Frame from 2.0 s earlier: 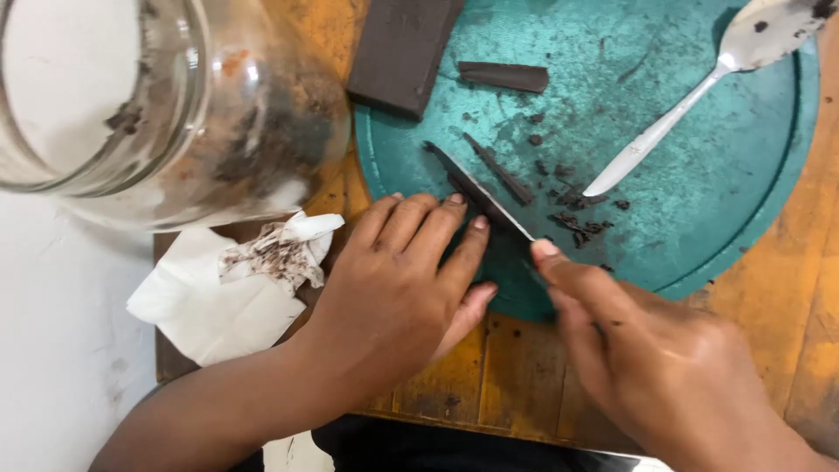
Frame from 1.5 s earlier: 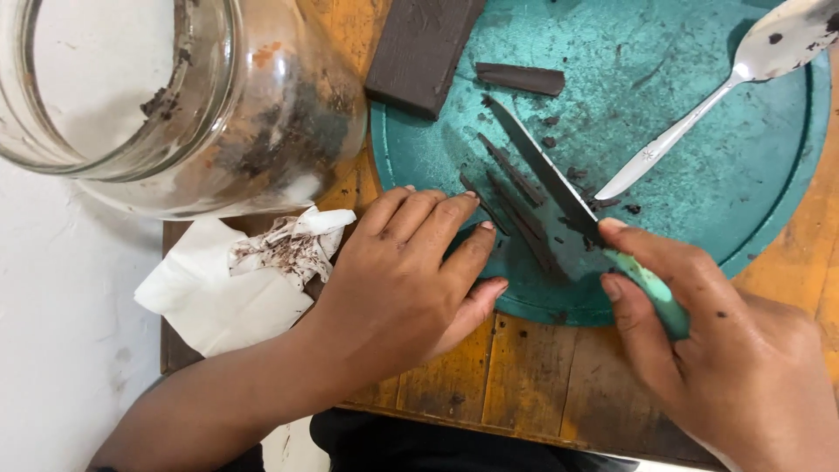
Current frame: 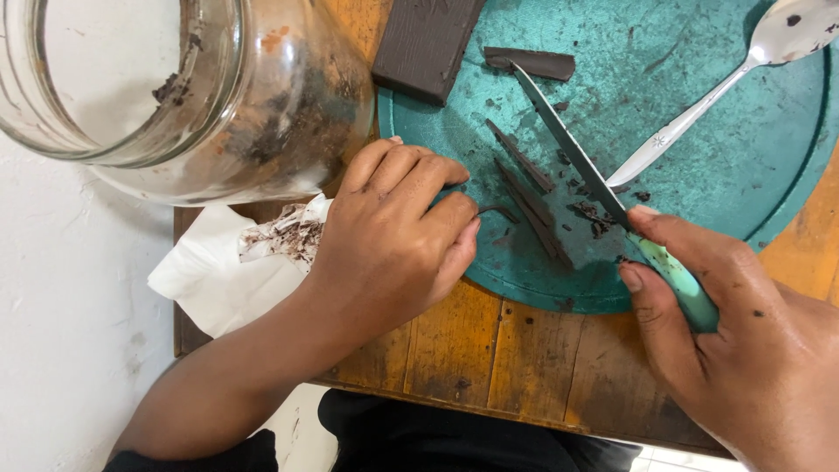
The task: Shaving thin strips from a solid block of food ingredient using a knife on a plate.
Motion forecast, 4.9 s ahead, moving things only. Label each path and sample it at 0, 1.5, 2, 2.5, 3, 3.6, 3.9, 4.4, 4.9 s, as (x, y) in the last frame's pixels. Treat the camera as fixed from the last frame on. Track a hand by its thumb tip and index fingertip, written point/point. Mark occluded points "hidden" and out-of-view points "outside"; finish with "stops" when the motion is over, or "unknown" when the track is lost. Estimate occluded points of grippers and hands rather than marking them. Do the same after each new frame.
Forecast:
knife with green handle: (619, 212) (568, 243) (542, 254) (539, 254) (537, 239) (536, 249) (540, 232) (536, 248) (538, 238)
left hand: (472, 210)/(458, 218) (484, 207)/(463, 208) (474, 201)/(459, 207) (474, 201)/(458, 213) (474, 202)/(467, 204) (475, 199)/(462, 207) (465, 202)/(474, 192) (468, 199)/(464, 200) (473, 202)/(461, 200)
right hand: (633, 278)/(651, 213) (594, 307)/(591, 247) (575, 333)/(566, 265) (576, 323)/(560, 264) (566, 317)/(551, 256) (571, 327)/(552, 262) (576, 308)/(559, 251) (573, 316)/(557, 266) (572, 313)/(558, 255)

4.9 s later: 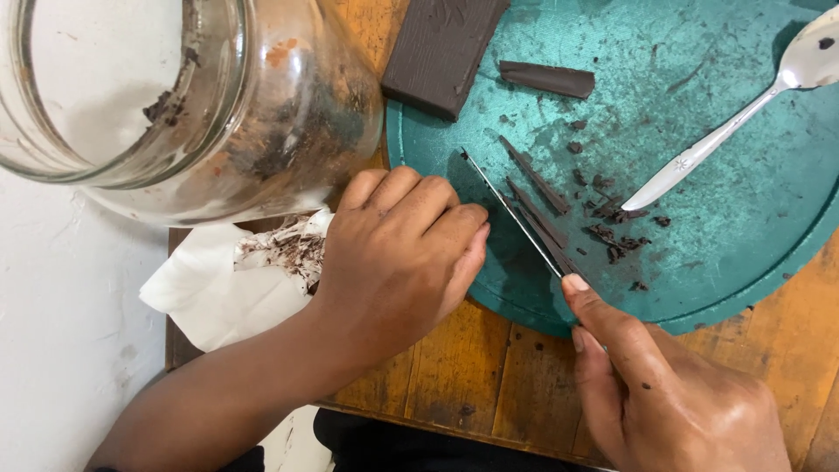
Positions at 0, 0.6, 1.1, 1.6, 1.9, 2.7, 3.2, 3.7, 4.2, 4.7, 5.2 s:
left hand: (484, 225)/(472, 223) (487, 234)/(466, 232) (475, 226)/(469, 230) (477, 226)/(471, 222) (481, 217)/(464, 230) (479, 241)/(480, 216) (472, 247)/(477, 221) (473, 246)/(474, 224) (472, 244)/(466, 234) (457, 239)/(482, 206) (465, 236)/(507, 196)
right hand: (584, 344)/(572, 283) (588, 331)/(567, 281) (583, 350)/(564, 293) (578, 344)/(567, 283) (576, 342)/(568, 289) (579, 340)/(570, 275) (582, 331)/(576, 275) (584, 319)/(566, 271) (575, 332)/(563, 277) (576, 331)/(569, 274) (585, 329)/(581, 276)

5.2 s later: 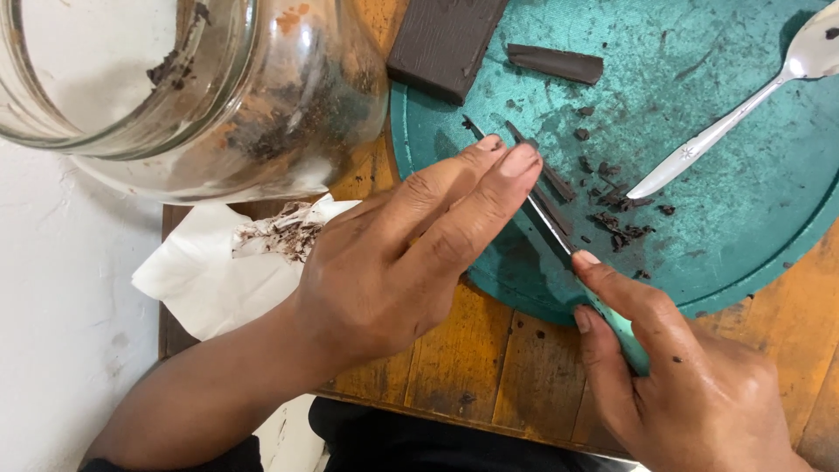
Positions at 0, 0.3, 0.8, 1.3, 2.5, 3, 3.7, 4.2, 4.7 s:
knife with green handle: (564, 244) (566, 240) (568, 240) (553, 253) (555, 250) (552, 253) (549, 252) (568, 247) (565, 245)
left hand: (483, 218)/(528, 177) (438, 211)/(491, 165) (438, 196)/(522, 172) (455, 229)/(470, 205) (473, 238)/(480, 212) (476, 240)/(473, 218) (475, 238)/(477, 215) (486, 208)/(492, 209) (486, 203)/(490, 207)

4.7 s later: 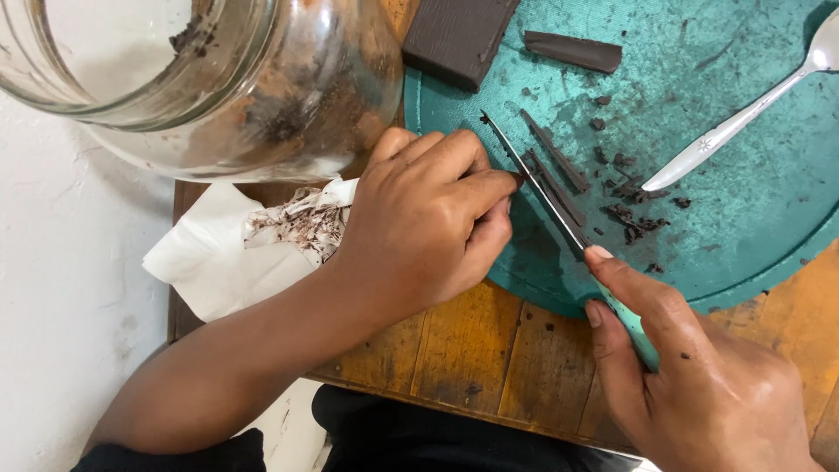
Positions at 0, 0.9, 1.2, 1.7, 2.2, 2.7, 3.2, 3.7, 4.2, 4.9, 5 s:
knife with green handle: (577, 239) (579, 238) (576, 239) (567, 237) (561, 243) (560, 250) (558, 246) (574, 240) (569, 239) (569, 236) (566, 229)
left hand: (499, 193)/(503, 196) (498, 195)/(510, 179) (498, 189)/(490, 194) (493, 196)/(479, 211) (487, 209)/(481, 207) (475, 195)/(472, 204) (484, 200)/(477, 193) (490, 228)/(502, 187) (498, 222)/(505, 179) (490, 223)/(489, 198) (490, 215)/(489, 198)
right hand: (595, 320)/(600, 257) (604, 307)/(604, 253) (605, 302)/(605, 253) (597, 304)/(593, 253) (597, 305)/(589, 254) (590, 321)/(585, 262) (594, 312)/(586, 260) (600, 311)/(601, 257) (595, 311)/(594, 253) (594, 307)/(593, 248) (590, 301)/(587, 245)

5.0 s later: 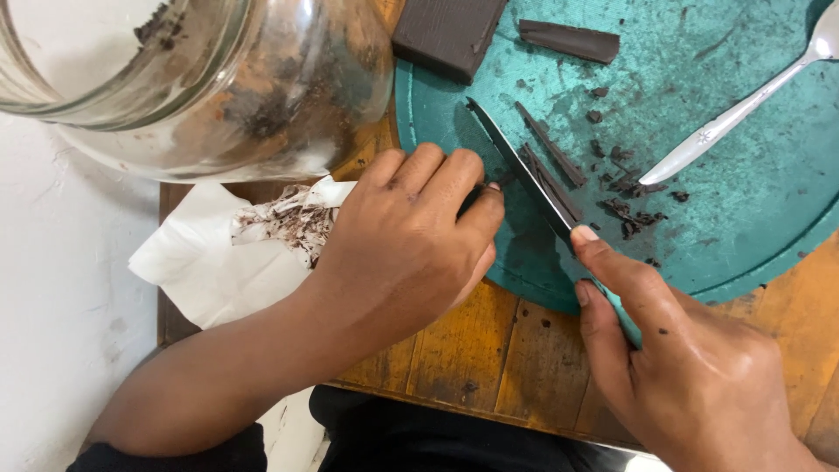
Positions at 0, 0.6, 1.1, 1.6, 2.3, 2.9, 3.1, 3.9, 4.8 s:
knife with green handle: (561, 224) (557, 234) (555, 234) (554, 234) (548, 238) (626, 207) (632, 199) (628, 217) (625, 240)
left hand: (484, 211)/(482, 194) (477, 214)/(477, 199) (479, 218)/(469, 210) (480, 218)/(474, 207) (474, 215)/(460, 225) (514, 214)/(520, 183) (525, 216)/(506, 217) (536, 231)/(567, 122) (528, 245)/(535, 137)
right hand: (586, 297)/(583, 240) (591, 301)/(583, 250) (589, 296)/(583, 249) (585, 298)/(584, 248) (591, 292)/(576, 255) (626, 275)/(647, 215) (627, 279)/(655, 210) (670, 293)/(684, 246) (679, 323)/(681, 261)

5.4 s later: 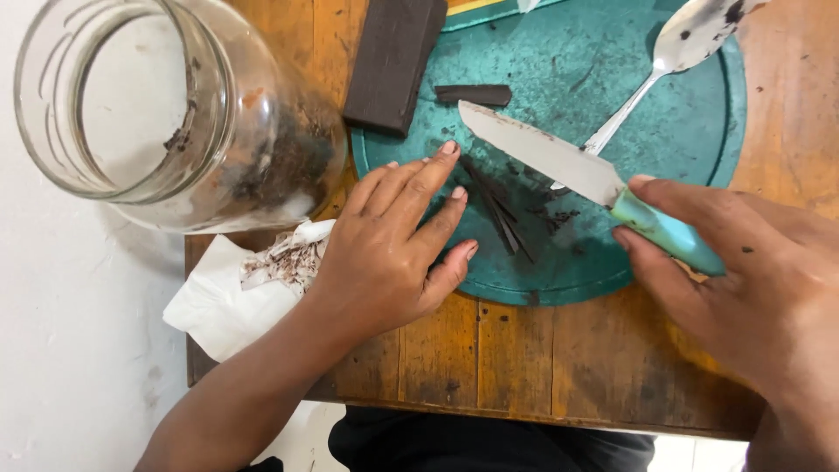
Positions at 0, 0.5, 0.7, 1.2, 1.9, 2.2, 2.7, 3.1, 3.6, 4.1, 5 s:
knife with green handle: (590, 180) (586, 168) (590, 171) (600, 174) (605, 154) (606, 156) (606, 158) (592, 165) (586, 169) (583, 173) (576, 179)
thin chocolate strip: (484, 182) (484, 182) (484, 182) (484, 182) (470, 179) (466, 165) (465, 168) (433, 198) (409, 155) (395, 178) (407, 150)
left hand: (471, 240)/(459, 202) (475, 226)/(483, 199) (444, 199)/(469, 171) (454, 184)/(475, 173) (466, 193)/(463, 183) (469, 182)/(466, 178) (469, 188)/(480, 190) (426, 221)/(428, 223) (400, 187)/(414, 186) (390, 214)/(397, 204) (404, 178)/(411, 177)
right hand: (624, 241)/(641, 180) (616, 217)/(634, 186) (621, 218)/(638, 188) (623, 222)/(648, 187) (626, 208)/(653, 162) (624, 206)/(651, 162) (624, 206)/(652, 160) (612, 212)/(640, 166) (611, 215)/(632, 173) (610, 226)/(629, 174) (606, 226)/(621, 184)

